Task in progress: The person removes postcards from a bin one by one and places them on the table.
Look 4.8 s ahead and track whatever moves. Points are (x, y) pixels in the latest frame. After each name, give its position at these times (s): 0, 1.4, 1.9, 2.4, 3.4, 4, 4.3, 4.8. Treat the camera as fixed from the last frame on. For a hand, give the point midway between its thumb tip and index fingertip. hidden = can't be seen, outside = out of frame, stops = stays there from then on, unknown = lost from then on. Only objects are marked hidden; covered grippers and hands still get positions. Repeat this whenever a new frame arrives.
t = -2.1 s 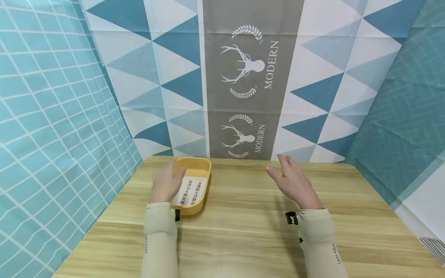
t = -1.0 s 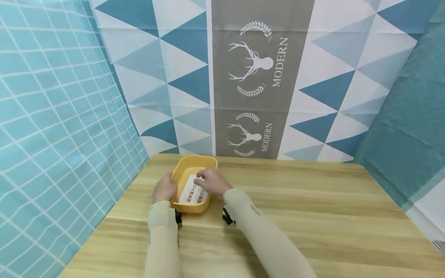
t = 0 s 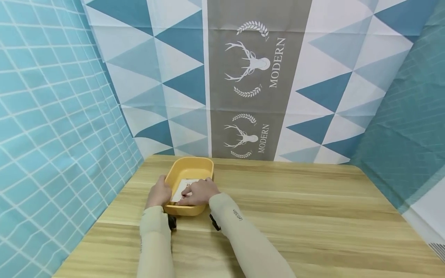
white postcard with two bold red text columns: (186, 190) (191, 177) (238, 161) (220, 190) (224, 194) stops
right hand: (175, 201) (200, 170) (241, 164) (219, 199) (219, 209) (219, 205) stops

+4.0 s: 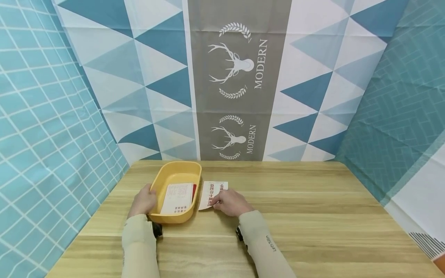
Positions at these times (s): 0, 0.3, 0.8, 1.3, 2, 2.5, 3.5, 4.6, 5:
right hand: (208, 209) (213, 210) (211, 208) (211, 209) (211, 208) (177, 195) (166, 210) (163, 212) (165, 204)

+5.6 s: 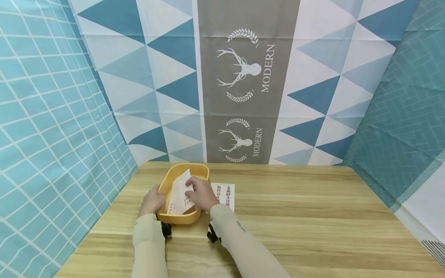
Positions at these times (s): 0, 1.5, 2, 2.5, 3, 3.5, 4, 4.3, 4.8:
white postcard with small red corner text: (181, 192) (239, 173) (252, 170) (238, 184) (229, 195) (228, 197) stops
right hand: (180, 190) (247, 169) (261, 167) (246, 182) (236, 192) (234, 194) (234, 194) stops

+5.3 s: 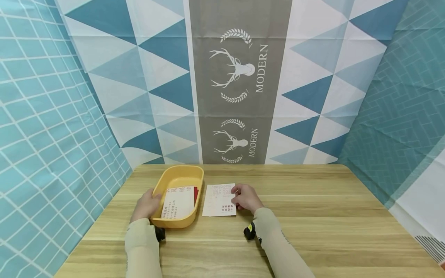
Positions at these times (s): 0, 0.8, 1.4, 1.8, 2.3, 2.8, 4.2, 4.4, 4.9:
right hand: (228, 199) (228, 202) (227, 202) (227, 200) (208, 188) (169, 209) (171, 213) stops

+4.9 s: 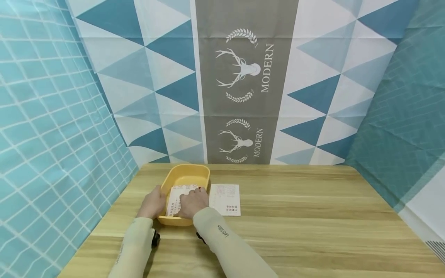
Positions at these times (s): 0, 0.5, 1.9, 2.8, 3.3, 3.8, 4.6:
white postcard with several fine red text lines: (179, 199) (179, 198) (210, 166) (254, 151) (264, 156) (255, 174) (241, 189)
right hand: (175, 212) (172, 213) (212, 177) (262, 158) (271, 159) (261, 170) (246, 187)

